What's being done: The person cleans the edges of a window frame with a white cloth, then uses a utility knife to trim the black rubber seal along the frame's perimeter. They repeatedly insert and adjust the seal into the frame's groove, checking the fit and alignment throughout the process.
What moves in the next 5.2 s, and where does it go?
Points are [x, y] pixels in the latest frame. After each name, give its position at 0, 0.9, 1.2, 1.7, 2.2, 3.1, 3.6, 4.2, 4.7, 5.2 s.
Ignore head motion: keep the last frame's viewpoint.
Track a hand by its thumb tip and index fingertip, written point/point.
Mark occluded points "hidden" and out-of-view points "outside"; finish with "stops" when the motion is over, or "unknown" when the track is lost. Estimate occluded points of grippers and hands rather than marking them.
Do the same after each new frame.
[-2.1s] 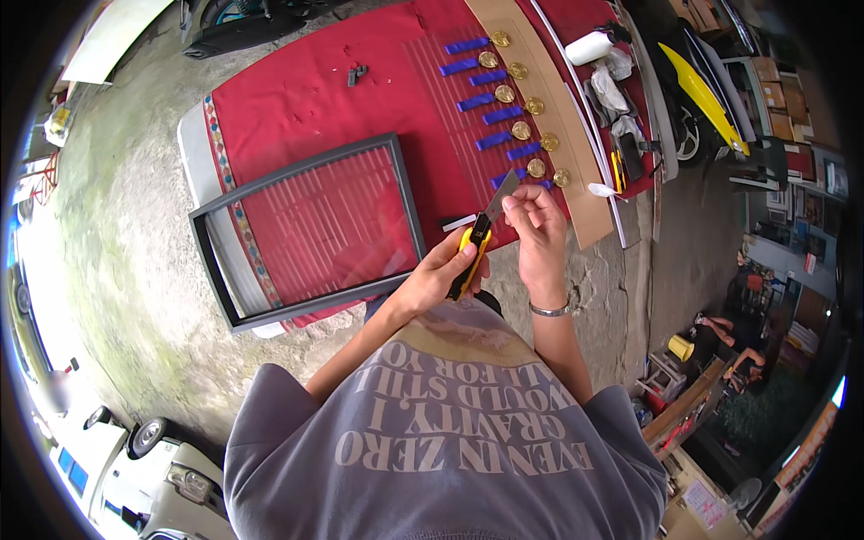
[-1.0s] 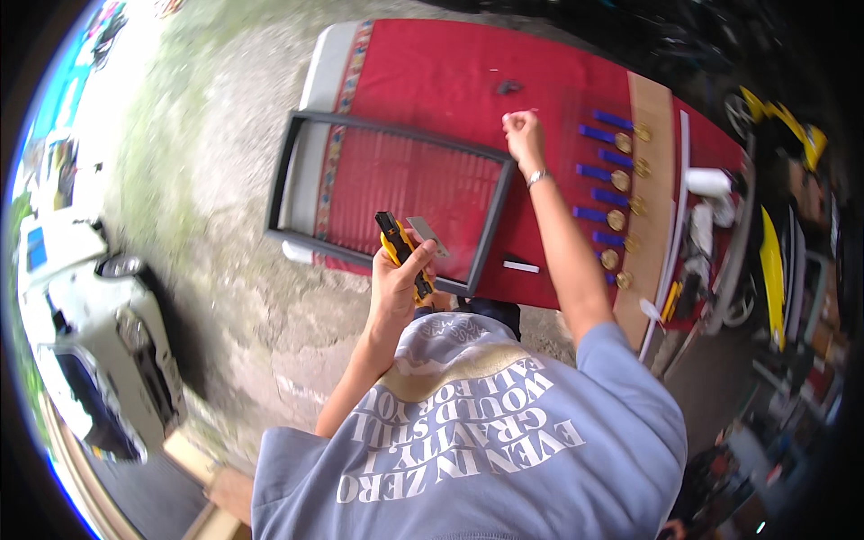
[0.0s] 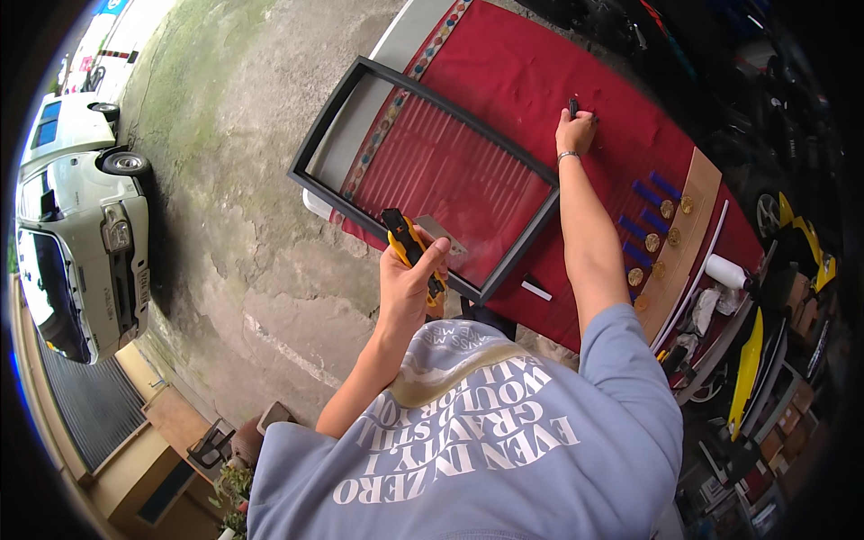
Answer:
yellow and black utility knife: [413, 256] [426, 238] [428, 240] [438, 243] [420, 224] [446, 231] [450, 248] [423, 230] [448, 234] [433, 245]
metal knife blade: [440, 235] [459, 223] [466, 231] [491, 243] [474, 286] hidden hidden hidden hidden hidden
black blade slider: [574, 107] [478, 263] [484, 281] [504, 313] [499, 352] [486, 300] hidden hidden hidden hidden
small black knife end cap: [595, 121] [595, 121] [595, 121] [595, 121] [595, 121] [595, 121] [595, 121] [514, 229] hidden hidden
left hand: [446, 240]/[434, 243] [460, 228]/[452, 231] [470, 238]/[458, 244] [467, 237]/[467, 243] [366, 182]/[421, 189] [396, 192]/[452, 208] [432, 220]/[450, 218] [397, 207]/[426, 198] [432, 203]/[461, 205] [428, 225]/[448, 235]
right hand: [567, 111]/[576, 116] [464, 260]/[492, 248] [472, 270]/[487, 246] [510, 261]/[500, 266] [495, 303]/[490, 308] [480, 286]/[491, 276] [568, 125]/[582, 133] [522, 218]/[519, 211] [477, 300]/[475, 291] [444, 298]/[460, 270]

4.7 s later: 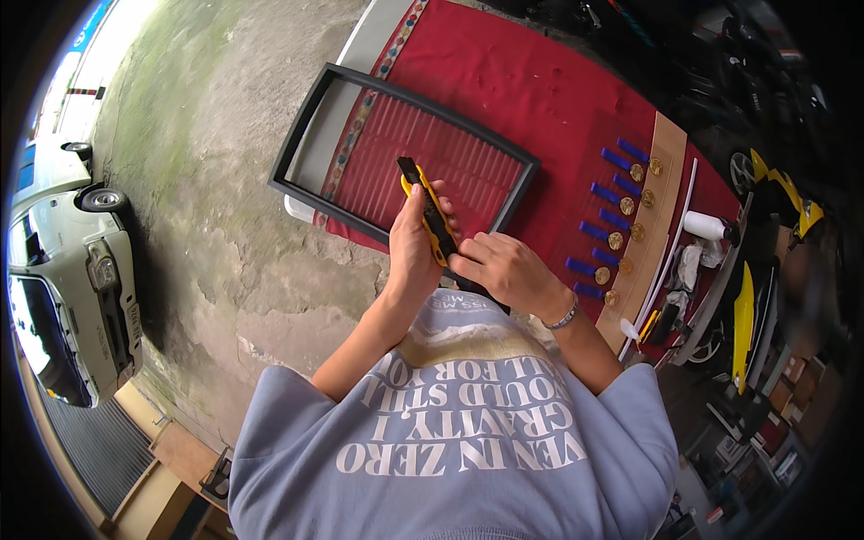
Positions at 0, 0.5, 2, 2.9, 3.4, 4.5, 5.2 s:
yellow and black utility knife: [429, 213] [405, 227] [550, 109] stops
black frame with clear pane: [401, 167] [401, 167] [387, 175] [359, 108] [399, 103] [531, 121] [534, 107]
left hand: [411, 186]/[439, 185] [409, 209]/[430, 217] [330, 206]/[326, 215] [242, 134]/[194, 101] [313, 63]/[306, 38] [397, 25]/outside [377, 28]/outside
right hand: [466, 271]/[463, 263] [434, 276]/[445, 248] [456, 162]/[463, 170] [395, 150]/[390, 152] [391, 198]/[390, 206] [437, 224]/[436, 231] [432, 227]/[431, 235]

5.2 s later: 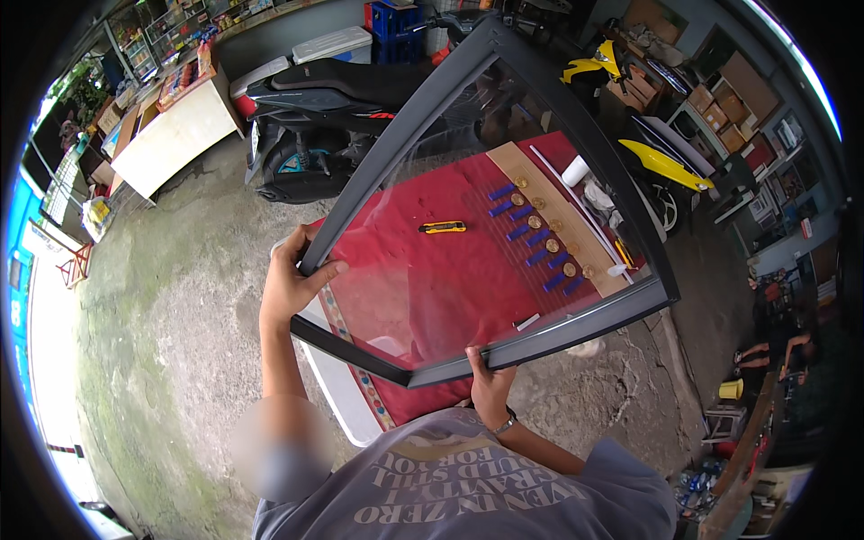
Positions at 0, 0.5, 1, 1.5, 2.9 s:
black frame with clear pane: [459, 236] [453, 245] [424, 275] [424, 270] [407, 314]
left hand: [348, 268]/[324, 244] [347, 272]/[324, 250] [406, 206]/[332, 169] [408, 170]/[345, 163] [383, 245]/[381, 227]
right hand: [471, 347]/[475, 353] [464, 357]/[471, 362] [450, 376]/[458, 379] [452, 373]/[461, 377] [433, 382]/[442, 385]

